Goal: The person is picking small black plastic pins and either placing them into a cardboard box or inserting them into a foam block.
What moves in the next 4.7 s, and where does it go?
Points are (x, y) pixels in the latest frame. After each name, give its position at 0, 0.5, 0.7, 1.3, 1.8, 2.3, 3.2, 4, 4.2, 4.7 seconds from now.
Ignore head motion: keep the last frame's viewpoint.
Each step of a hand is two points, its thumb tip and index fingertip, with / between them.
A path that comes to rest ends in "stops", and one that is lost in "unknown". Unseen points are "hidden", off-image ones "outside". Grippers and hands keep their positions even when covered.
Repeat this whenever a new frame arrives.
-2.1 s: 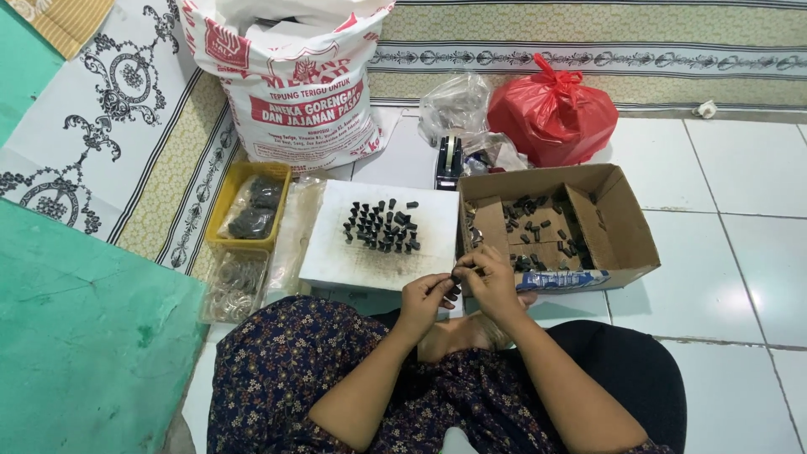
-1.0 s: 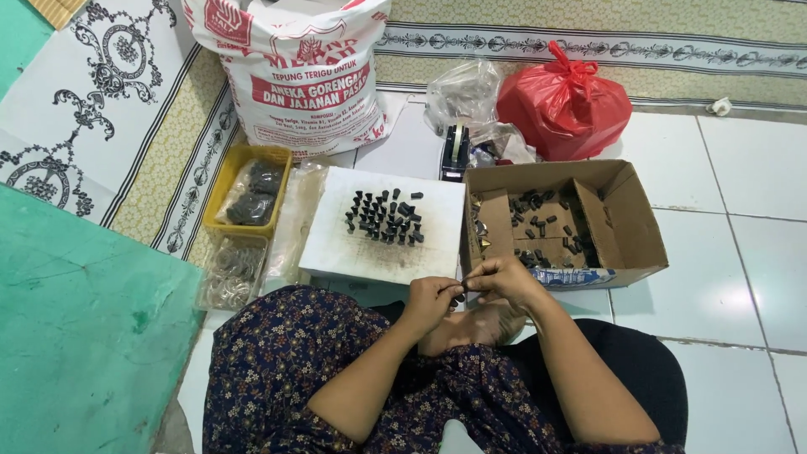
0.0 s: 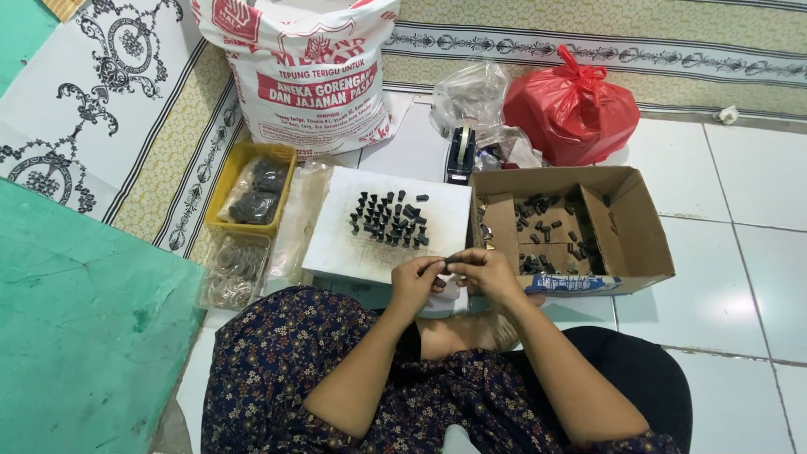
small black plastic pin: (449, 261) (440, 236) (443, 240) hidden hidden hidden hidden hidden hidden hidden
left hand: (441, 264)/(443, 261) (425, 254)/(425, 247) (429, 254)/(429, 246) (520, 270)/(525, 260) (521, 286)/(521, 267) (521, 268)/(521, 262) (521, 258)/(522, 255) (522, 250)/(521, 245) (530, 251)/(529, 246) (502, 283)/(502, 263)
right hand: (451, 269)/(453, 258) (437, 246)/(438, 235) (437, 247)/(434, 228) (561, 279)/(569, 272) (558, 270)/(552, 272) (543, 273)/(543, 255) (551, 251)/(552, 242) (550, 254)/(551, 264) (557, 259)/(555, 267) (540, 256)/(546, 255)

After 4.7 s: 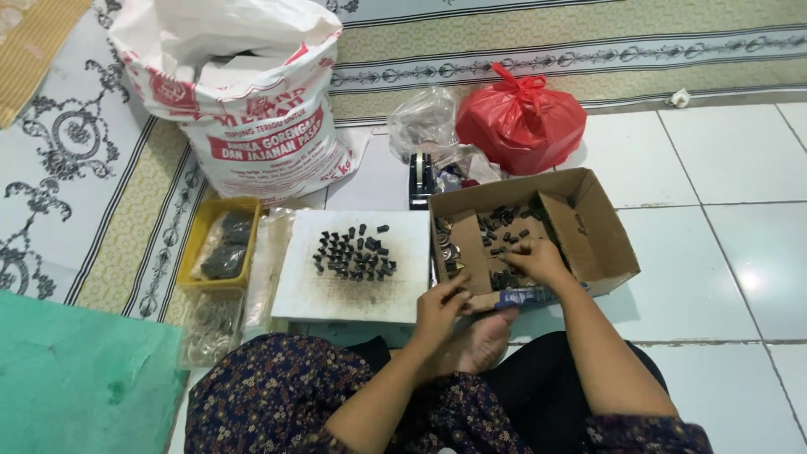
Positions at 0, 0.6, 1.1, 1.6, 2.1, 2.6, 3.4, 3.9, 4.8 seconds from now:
small black plastic pin: hidden (413, 305) (418, 305) (419, 307) (425, 306) (406, 293) (396, 249) hidden hidden
left hand: (467, 295)/(465, 274) (423, 315)/(410, 299) (420, 312)/(412, 304) (422, 315)/(417, 307) (424, 316)/(421, 306) (411, 303)/(406, 292) (394, 253)/(393, 242) (500, 264)/(505, 256) (496, 283)/(492, 269)
right hand: (504, 261)/(511, 258) (423, 297)/(423, 295) (421, 304)/(425, 304) (424, 309)/(423, 308) (427, 309)/(430, 304) (412, 302)/(414, 293) (412, 259)/(400, 252) (534, 279)/(534, 274) (516, 264)/(519, 258)

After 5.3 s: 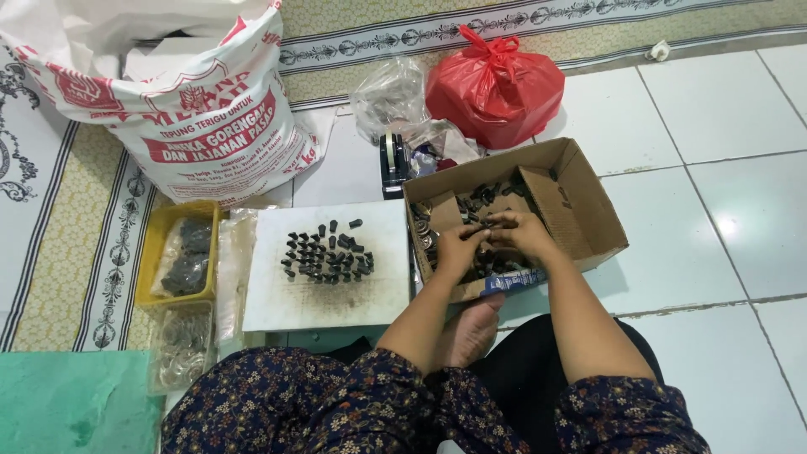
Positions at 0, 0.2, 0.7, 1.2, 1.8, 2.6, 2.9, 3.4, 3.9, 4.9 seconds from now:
small black plastic pin: (485, 227) (477, 226) (461, 246) (455, 258) (401, 287) (398, 302) (405, 304) (406, 312) (384, 277) (376, 235)
left hand: (487, 232)/(478, 231) (475, 232)/(467, 228) (459, 255)/(453, 259) (454, 272)/(451, 268) (403, 303)/(399, 290) (392, 308)/(395, 304) (397, 313)/(401, 307) (399, 321)/(402, 315) (374, 285)/(376, 281) (454, 248)/(455, 237)
right hand: (490, 235)/(491, 220) (483, 233)/(482, 221) (467, 247)/(469, 244) (465, 254)/(463, 257) (420, 286)/(421, 279) (397, 307)/(395, 307) (410, 310)/(406, 306) (407, 312)/(410, 314) (384, 287)/(385, 275) (485, 217)/(481, 206)

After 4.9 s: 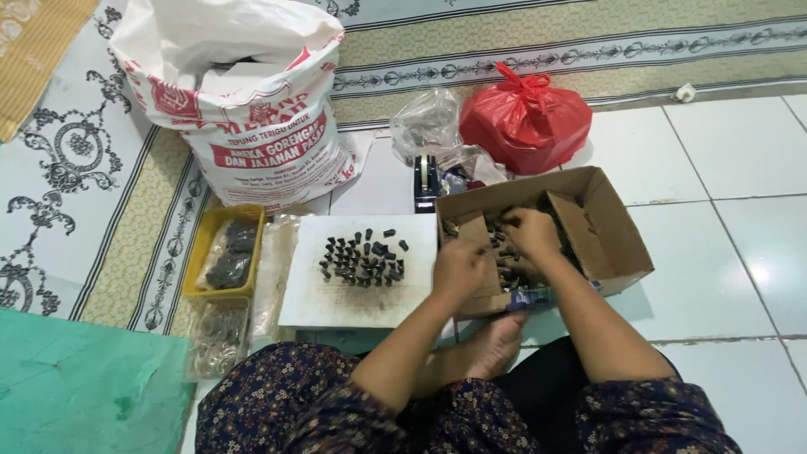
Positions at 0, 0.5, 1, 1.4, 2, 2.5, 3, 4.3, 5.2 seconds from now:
left hand: (482, 258)/(484, 247) (506, 279)/(501, 278) (506, 276)/(502, 257) (507, 272)/(507, 258) (507, 275)/(504, 267) (512, 282)/(508, 278) (507, 270)/(503, 264) (426, 316)/(424, 311) (433, 321)/(429, 315)
right hand: (512, 230)/(508, 221) (521, 281)/(522, 270) (524, 260)/(526, 246) (518, 263)/(517, 251) (532, 267)/(531, 257) (535, 266)/(537, 269) (524, 250)/(528, 247) (434, 314)/(435, 310) (438, 316)/(441, 311)

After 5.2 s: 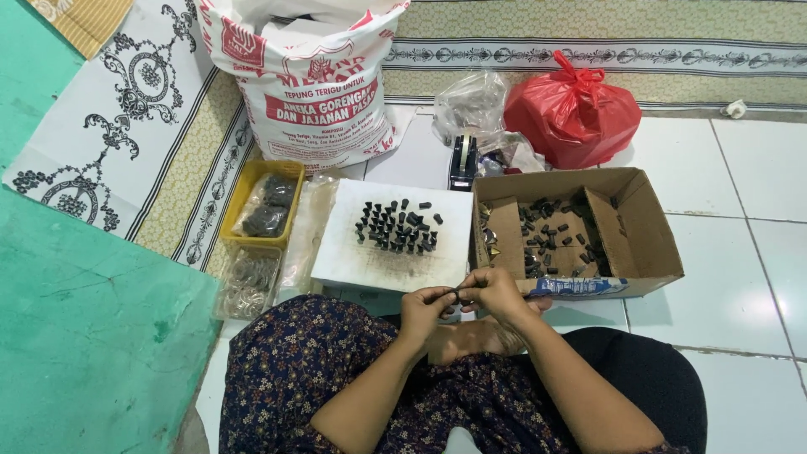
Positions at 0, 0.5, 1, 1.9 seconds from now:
small black plastic pin: (455, 291) (456, 276) (455, 270) (424, 222)
left hand: (454, 298)/(450, 292) (447, 281)/(446, 275) (451, 276)/(444, 268) (428, 229)/(428, 220)
right hand: (460, 293)/(462, 289) (464, 278)/(461, 274) (461, 274)/(459, 268) (449, 232)/(450, 221)

